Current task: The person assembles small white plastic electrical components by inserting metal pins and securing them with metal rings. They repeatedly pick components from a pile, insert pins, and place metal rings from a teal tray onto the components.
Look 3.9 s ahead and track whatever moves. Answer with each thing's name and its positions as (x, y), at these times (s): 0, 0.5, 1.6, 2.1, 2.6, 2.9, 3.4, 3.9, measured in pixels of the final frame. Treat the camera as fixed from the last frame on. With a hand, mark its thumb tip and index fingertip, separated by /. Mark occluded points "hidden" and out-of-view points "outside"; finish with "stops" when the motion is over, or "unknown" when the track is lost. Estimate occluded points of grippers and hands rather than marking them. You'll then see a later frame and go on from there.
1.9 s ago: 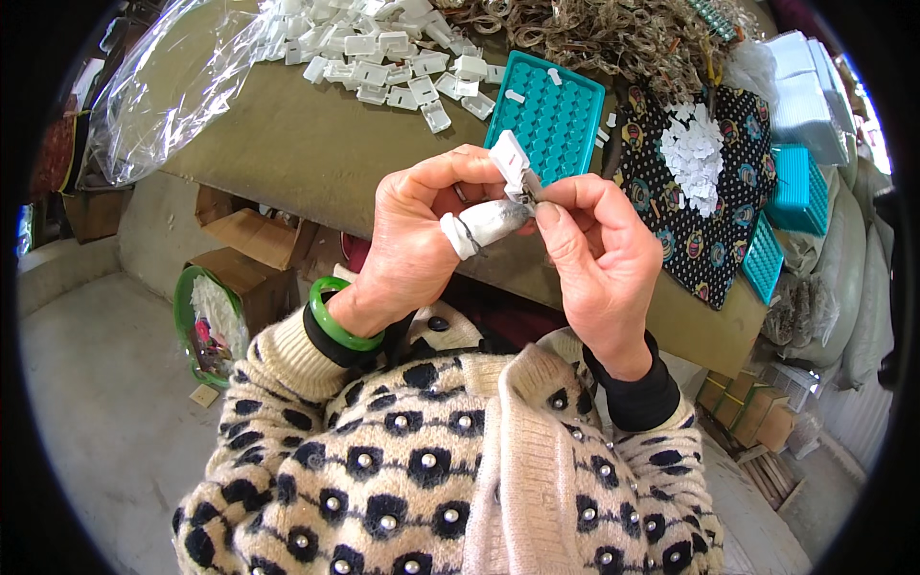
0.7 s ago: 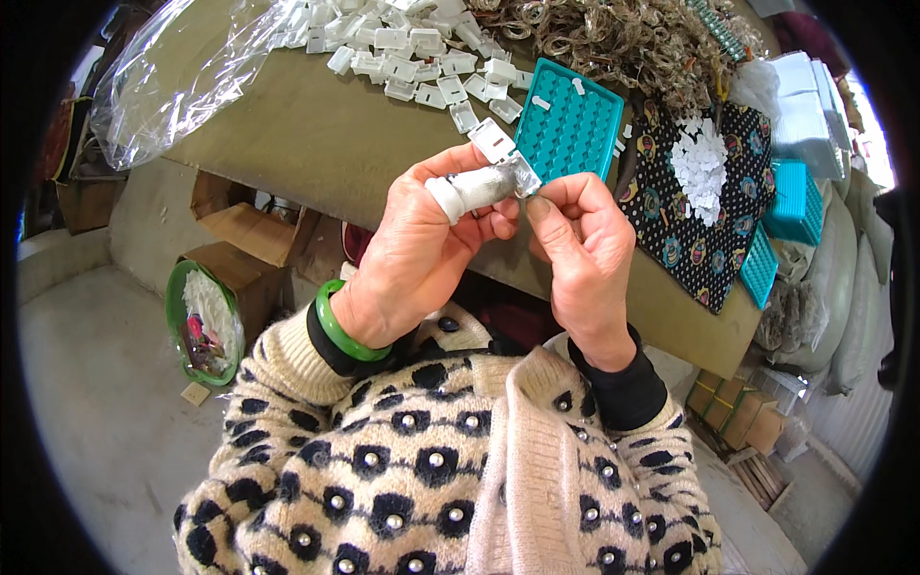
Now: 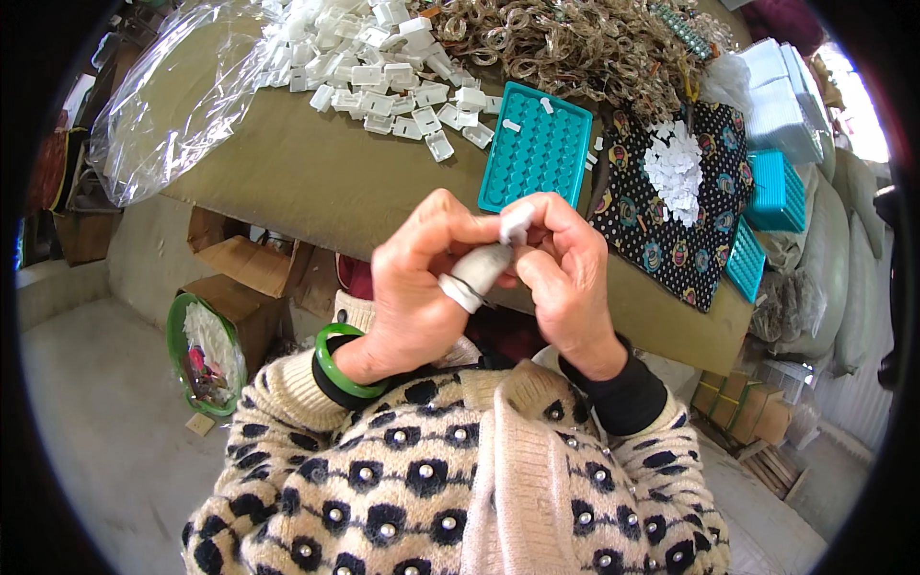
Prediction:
white hinged plastic battery case with coiled wire: (515, 223) (441, 145) hidden (428, 157) stops
empty teal plastic tray: (536, 147) (538, 150) (699, 234) (700, 231) (703, 259) (729, 273) (803, 319) (761, 328)
empty teal plastic tray: (745, 260) (745, 260) (745, 260) (745, 260) (745, 260) (732, 258) (800, 345) (774, 330)
left hand: (508, 251)/(509, 229) (438, 167)/(438, 144) (452, 179)/(460, 160) (684, 262)/(663, 224) (703, 267)/(709, 251) (718, 274)/(724, 261) (785, 310)/(800, 301) (744, 318)/(772, 287)
right hand: (508, 247)/(510, 226) (540, 216)/(546, 222) (681, 293)/(694, 297) (682, 301)/(696, 301) (760, 274)/(777, 275) (738, 278)/(757, 271) (799, 344)/(820, 336) (787, 354)/(791, 333)

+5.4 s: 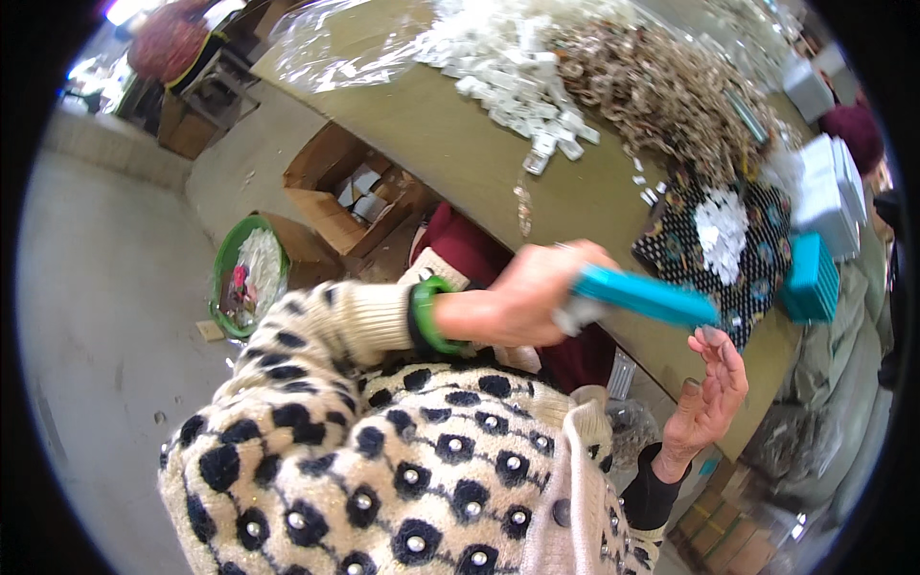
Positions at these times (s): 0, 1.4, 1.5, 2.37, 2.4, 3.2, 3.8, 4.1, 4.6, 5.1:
left hand: (596, 308)/(614, 282) (415, 140)/(433, 108) (412, 138)/(429, 108) (403, 151)/(428, 120) (403, 151)/(428, 120) (402, 149)/(422, 125) (407, 149)/(423, 128) (408, 152)/(424, 130) (423, 155)/(438, 134) (793, 281)/(784, 283)
right hand: (699, 379)/(722, 346) (823, 311)/(836, 276) stops

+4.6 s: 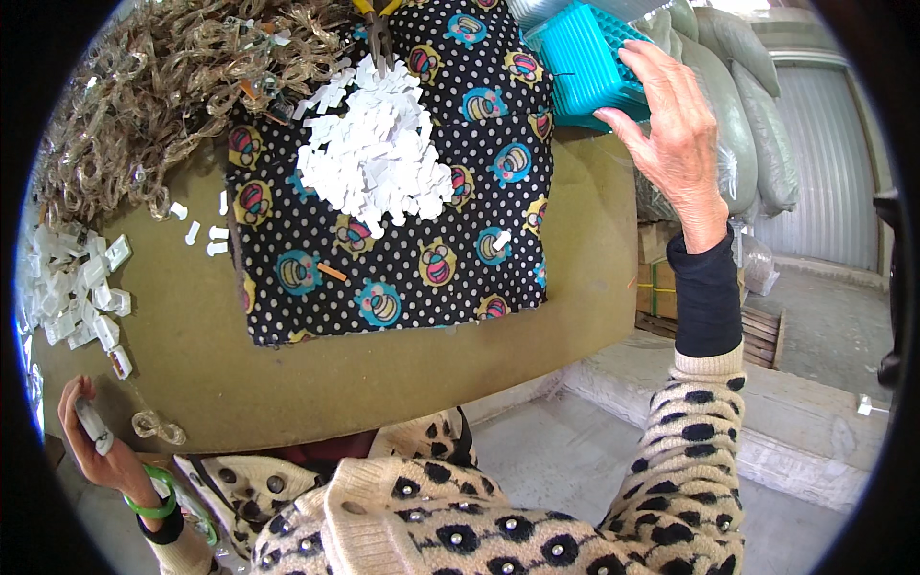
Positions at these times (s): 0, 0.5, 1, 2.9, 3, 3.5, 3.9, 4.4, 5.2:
stack of teal trays of button cells: (598, 65) (598, 65) (598, 65) (618, 56) (643, 63) (560, 245) (343, 325) (298, 357) (232, 383)
teal dimpled tray lid: (617, 50) (617, 50) (617, 50) (647, 47) (670, 51) (593, 249) (347, 351) (320, 416) (217, 446)
left hand: (90, 409)/(78, 381) (493, 156)/(486, 156) (589, 118)/(573, 103) (614, 101)/(616, 113) (593, 73)/(603, 108) (605, 207)/(582, 197) (317, 397)/(329, 277) (155, 432)/(193, 372) (113, 433)/(162, 419)
right hand: (611, 106)/(625, 50) (608, 106)/(625, 52) (602, 108)/(624, 54) (636, 89)/(652, 49) (661, 94)/(680, 55) (566, 315)/(590, 297) (524, 255)/(419, 256) (355, 297)/(289, 250) (233, 345)/(217, 276)

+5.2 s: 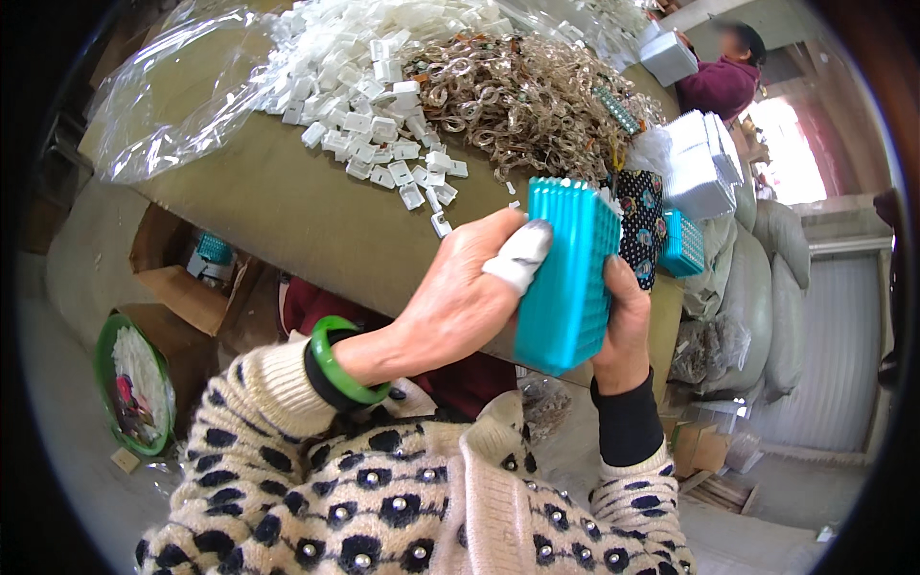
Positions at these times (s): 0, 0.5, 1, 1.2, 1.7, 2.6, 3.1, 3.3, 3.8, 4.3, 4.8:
white hinged plastic battery case with coiled wire: (438, 220) (438, 220) (438, 220) (438, 220) hidden hidden (405, 229) (418, 226) (417, 216) (416, 206) (416, 206)
stack of teal trays of button cells: (566, 273) (488, 351) (520, 295) (494, 304) (563, 227) (519, 206) (514, 209) (507, 213) (514, 214) (524, 220) (510, 239)
teal dimpled tray lid: (601, 276) hidden hidden hidden (586, 199) (535, 193) (529, 199) (522, 207) (535, 210) (539, 216) (556, 211)
left hand: (550, 233)/(527, 260) (481, 360)/(463, 301) (523, 275)/(503, 230) (493, 277)/(475, 243) (504, 220)/(547, 184) (463, 193)/(493, 162) (385, 256)/(417, 241) (425, 237)/(458, 213) (462, 252)/(499, 225) (490, 274)/(518, 241) (497, 258)/(524, 215)
right hand: (607, 254)/(570, 232) (518, 353)/(505, 309) (559, 278)/(540, 245) (531, 278)/(500, 256) (559, 241)/(597, 208) (542, 233)/(552, 206) (543, 238)/(542, 214) (545, 271)/(551, 233) (558, 270)/(565, 266) (562, 224)/(572, 234) (580, 208)/(583, 224)

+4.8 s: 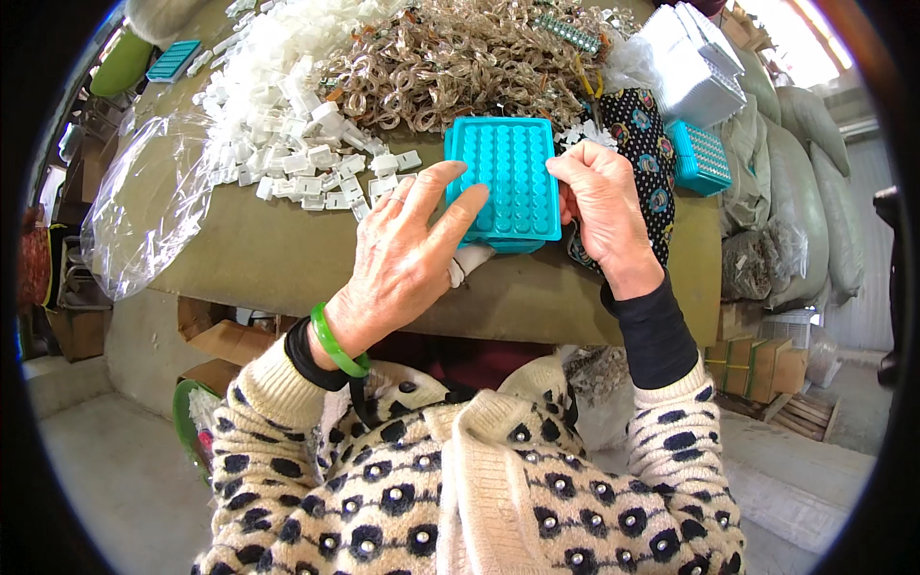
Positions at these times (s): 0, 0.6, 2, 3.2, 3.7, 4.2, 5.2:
white hinged plastic battery case with coiled wire: (361, 208) (361, 208) (361, 208) (361, 208) (361, 208) (398, 228) (397, 220)
teal dimpled tray lid: (502, 180) (524, 174) (704, 159) (704, 148) stops
left hand: (470, 243)/(476, 193) (493, 179)/(482, 178) (503, 275)/(508, 263) (496, 365)/(501, 346) (387, 231)/(362, 220) (395, 253)/(400, 214) (388, 240)/(402, 216)
right hand: (550, 159)/(558, 174) (599, 172)/(585, 147) (721, 176)/(715, 182) (590, 254)/(591, 244) (443, 302)/(444, 290) (465, 252)/(467, 245) (537, 146)/(534, 136)

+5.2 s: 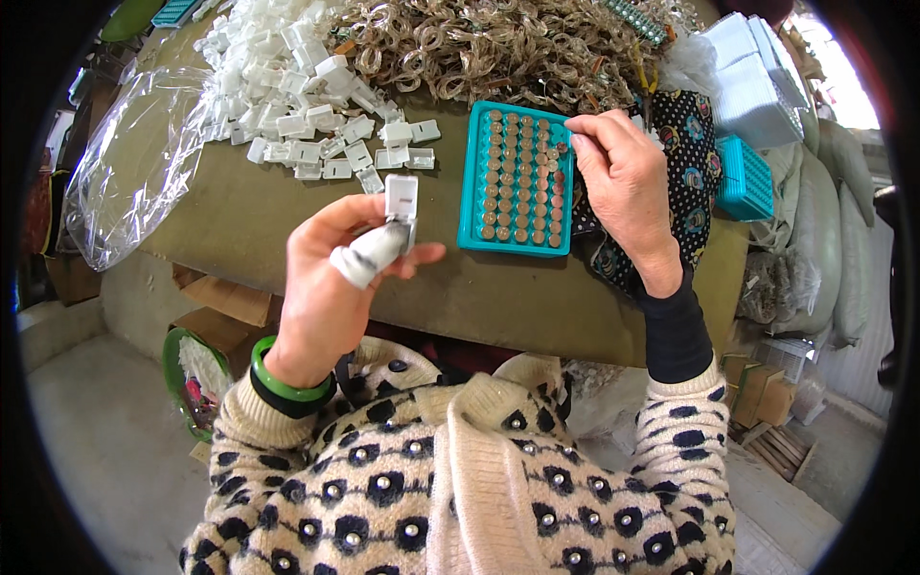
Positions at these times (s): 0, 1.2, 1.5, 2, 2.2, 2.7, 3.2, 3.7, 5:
white hinged plastic battery case with coiled wire: (401, 208) (494, 204) (492, 208) (512, 194) (499, 196) (494, 210) (467, 199) (471, 225) (488, 264)
left hand: (388, 232)/(407, 203) (492, 245)/(495, 203) (490, 231)/(490, 209) (473, 207)/(504, 182) (459, 210)/(492, 184) (459, 235)/(483, 208) (434, 233)/(449, 203) (426, 245)/(455, 215) (450, 259)/(471, 237)
right hand: (577, 136)/(576, 124) (504, 226)/(508, 216) (564, 170)/(565, 156) (556, 158)/(548, 136) (558, 172)/(551, 147) (507, 225)/(498, 206) (476, 274)/(466, 241) (503, 205)/(491, 171) (496, 299)/(505, 257)

